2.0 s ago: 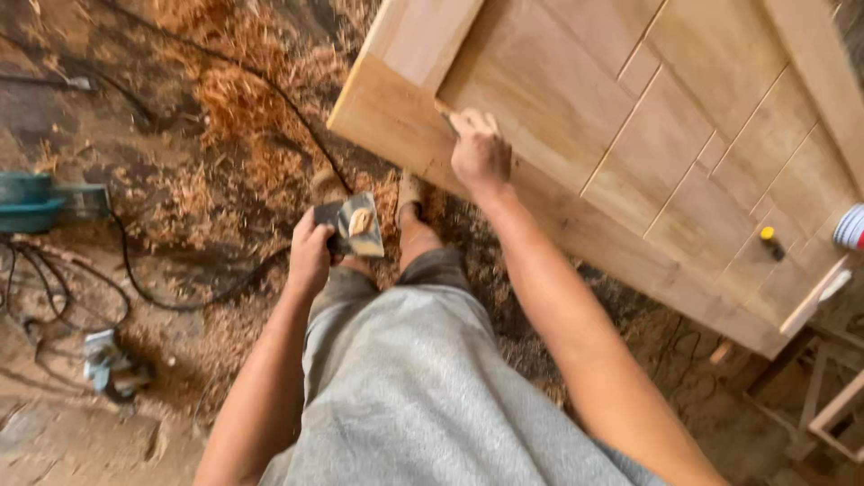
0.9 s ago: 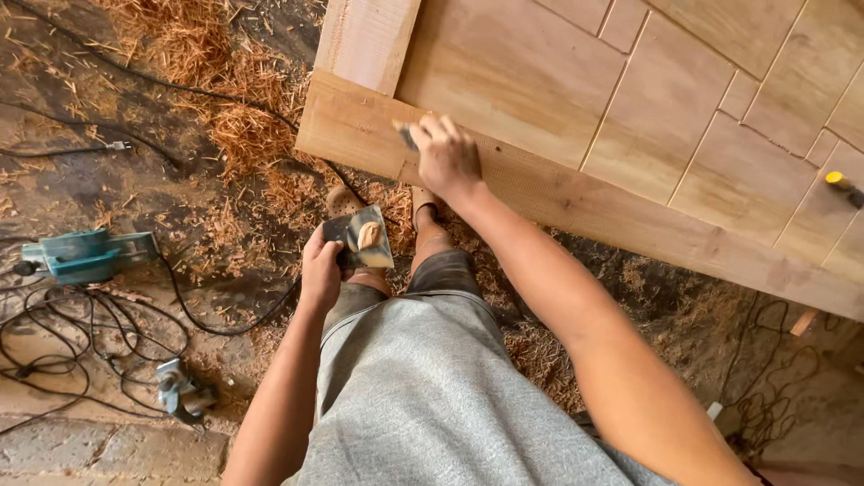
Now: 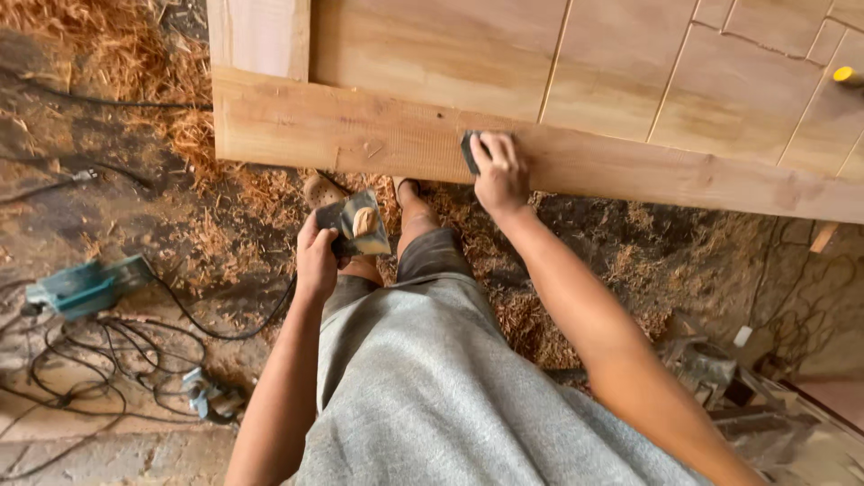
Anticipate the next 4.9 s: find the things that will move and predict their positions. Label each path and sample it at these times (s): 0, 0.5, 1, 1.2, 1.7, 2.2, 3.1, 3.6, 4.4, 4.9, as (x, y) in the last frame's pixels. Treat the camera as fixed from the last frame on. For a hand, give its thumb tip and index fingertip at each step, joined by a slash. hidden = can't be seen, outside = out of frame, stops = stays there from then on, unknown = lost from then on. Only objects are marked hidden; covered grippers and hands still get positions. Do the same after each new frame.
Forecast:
wide metal scraper with a blob of wood filler: (354, 225) (377, 212) (405, 208) (393, 209) (237, 174) (175, 164) outside outside outside outside
small dark putty scraper: (471, 151) (441, 136) (566, 135) (511, 129) (300, 209) (174, 171) outside outside outside outside
left hand: (333, 232)/(341, 217) (355, 219)/(365, 204) (385, 207)/(393, 201) (369, 207)/(375, 188) (221, 206)/(220, 180) (137, 163)/(154, 141) outside outside outside outside
right hand: (492, 146)/(480, 134) (466, 149)/(450, 144) (564, 146)/(557, 136) (518, 141)/(515, 141) (313, 218)/(293, 199) (215, 148)/(153, 179) outside outside outside outside

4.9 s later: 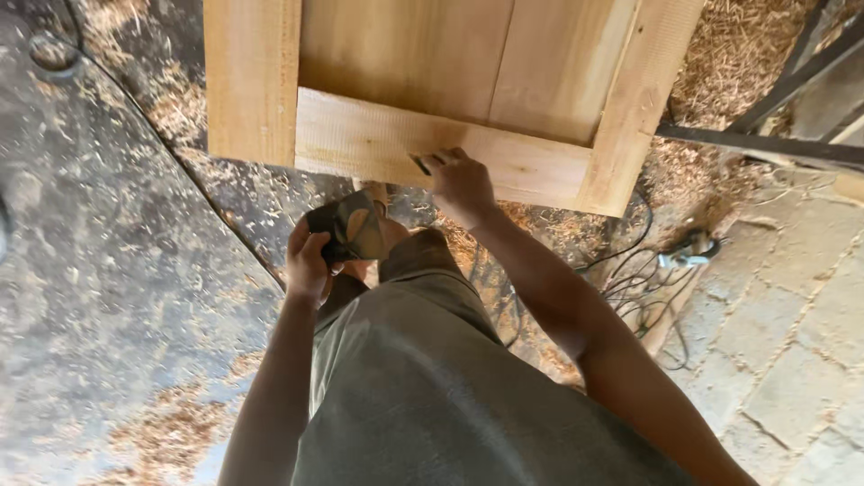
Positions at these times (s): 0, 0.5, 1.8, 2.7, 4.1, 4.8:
wide metal scraper with a blob of wood filler: (347, 228) (304, 228) (246, 213) (320, 236) (308, 241) (305, 242)
small dark putty scraper: (423, 163) (397, 152) (317, 123) (333, 160) (275, 148) (327, 135)
left hand: (325, 230)/(333, 210) (278, 232)/(289, 209) (231, 233)/(230, 214) (314, 258)/(305, 237) (304, 261)/(296, 242) (297, 260)/(289, 240)
right hand: (440, 169)/(421, 148) (396, 175)/(387, 149) (320, 118)/(302, 122) (339, 141)/(319, 152) (282, 137)/(271, 143) (320, 122)/(324, 135)

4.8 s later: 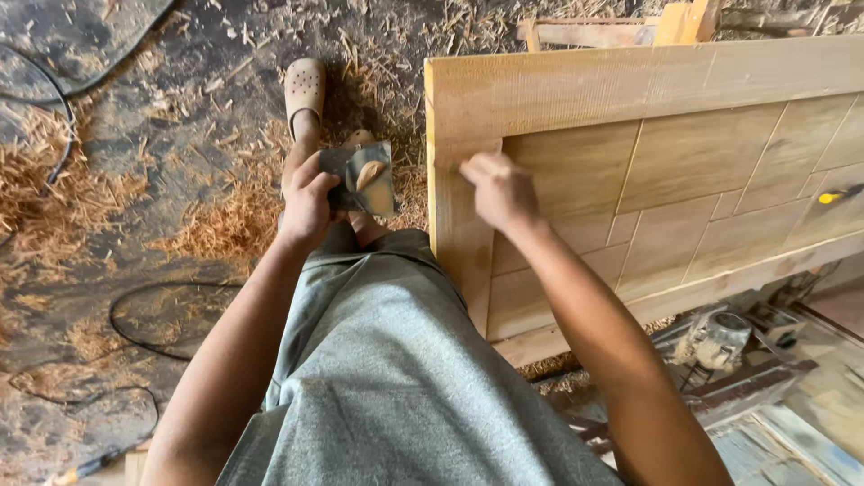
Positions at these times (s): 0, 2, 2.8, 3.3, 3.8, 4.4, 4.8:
wide metal scraper with a blob of wood filler: (358, 180) (530, 170) (317, 306) (415, 262) (526, 148) (502, 130) (488, 144)
small dark putty scraper: (462, 169) (531, 258) (196, 417) (401, 295) (432, 137) (408, 96) (426, 134)
left hand: (333, 176)/(349, 158) (513, 145)/(539, 146) (342, 304)/(327, 316) (442, 259)/(426, 269) (545, 158)/(537, 163) (526, 127)/(521, 138) (512, 143)/(503, 155)
right hand: (474, 162)/(459, 165) (529, 263)/(545, 256) (194, 420)/(217, 413) (382, 306)/(414, 291) (437, 150)/(441, 154) (398, 81)/(401, 98) (428, 131)/(427, 146)

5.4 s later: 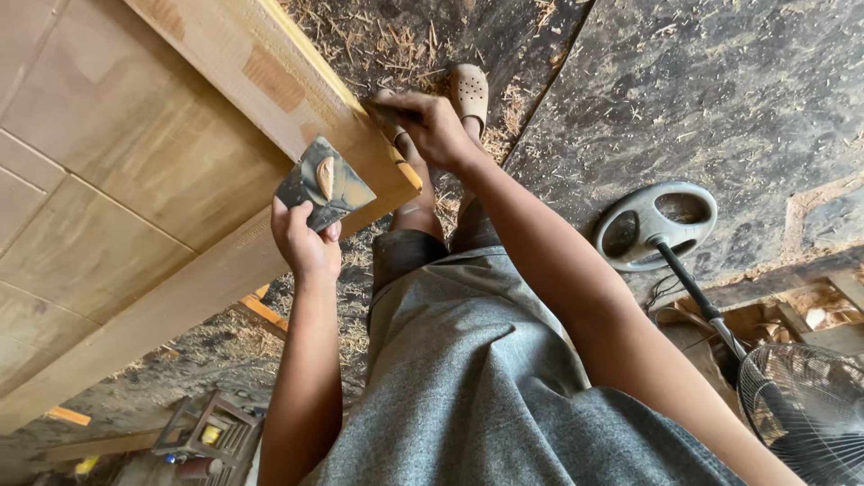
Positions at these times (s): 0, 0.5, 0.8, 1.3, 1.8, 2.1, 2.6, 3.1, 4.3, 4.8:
wide metal scraper with a blob of wood filler: (324, 185) (325, 185) (334, 191) (345, 209) (326, 242) (326, 258) (306, 267) (298, 294) (284, 300) (295, 299)
small dark putty scraper: (387, 119) (389, 120) (399, 153) (408, 174) (405, 221) (379, 266) (385, 271) (341, 217) (280, 213) (294, 208)
left hand: (307, 202)/(302, 186) (308, 207)/(303, 189) (317, 208)/(312, 186) (331, 229)/(324, 209) (319, 261)/(309, 246) (323, 272)/(317, 260) (309, 282)/(295, 267) (302, 311)/(288, 296) (289, 317)/(280, 301) (295, 310)/(282, 301)
right hand: (387, 114)/(375, 98) (388, 132)/(373, 113) (397, 158)/(379, 149) (419, 179)/(399, 155) (416, 223)/(399, 214) (388, 267)/(369, 245) (392, 269)/(384, 267) (348, 215)/(339, 214) (285, 218)/(274, 217) (310, 216)/(283, 194)

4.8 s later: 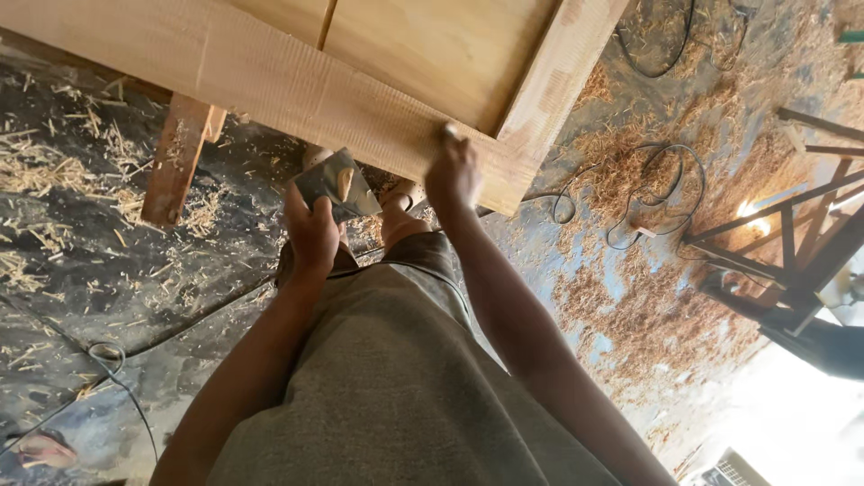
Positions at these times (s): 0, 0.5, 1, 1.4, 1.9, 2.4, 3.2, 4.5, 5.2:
wide metal scraper with a blob of wood filler: (336, 188) (327, 156) (344, 153) (487, 142) (482, 131) (350, 197) outside outside hidden
small dark putty scraper: (450, 134) (387, 209) (422, 192) (547, 137) (543, 167) (370, 136) outside outside outside
left hand: (318, 197)/(312, 176) (311, 170)/(307, 156) (329, 171)/(321, 150) (471, 138)/(476, 117) (465, 133)/(465, 117) (331, 213)/(333, 193) outside outside unknown
right hand: (458, 152)/(458, 119) (396, 206)/(386, 187) (431, 204)/(419, 180) (562, 151)/(546, 142) (571, 156)/(546, 159) (392, 231)/(358, 221) outside outside outside

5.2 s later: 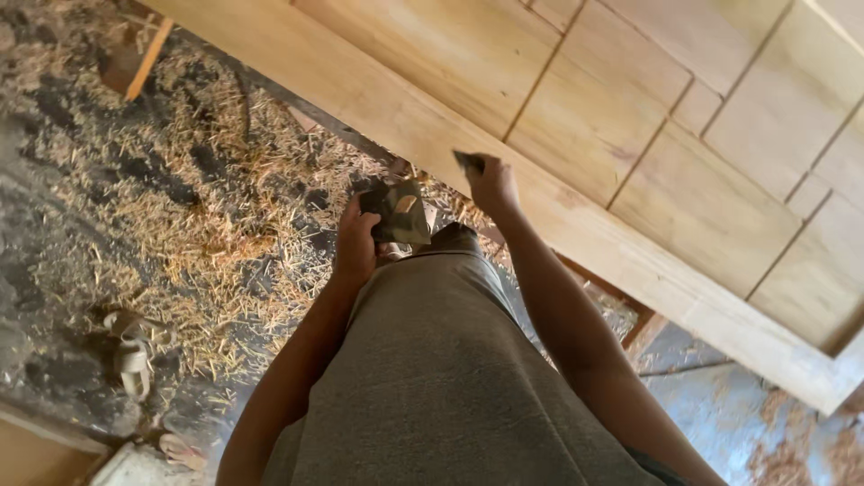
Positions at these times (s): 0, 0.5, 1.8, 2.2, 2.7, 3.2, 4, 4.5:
wide metal scraper with a blob of wood filler: (394, 212) (318, 181) outside outside outside outside outside outside
small dark putty scraper: (468, 163) (354, 147) outside outside outside outside outside outside
left hand: (375, 214)/(379, 193) (295, 189)/(296, 174) outside outside outside outside outside outside
right hand: (467, 162)/(470, 158) (354, 150)/(347, 143) outside outside outside outside outside outside

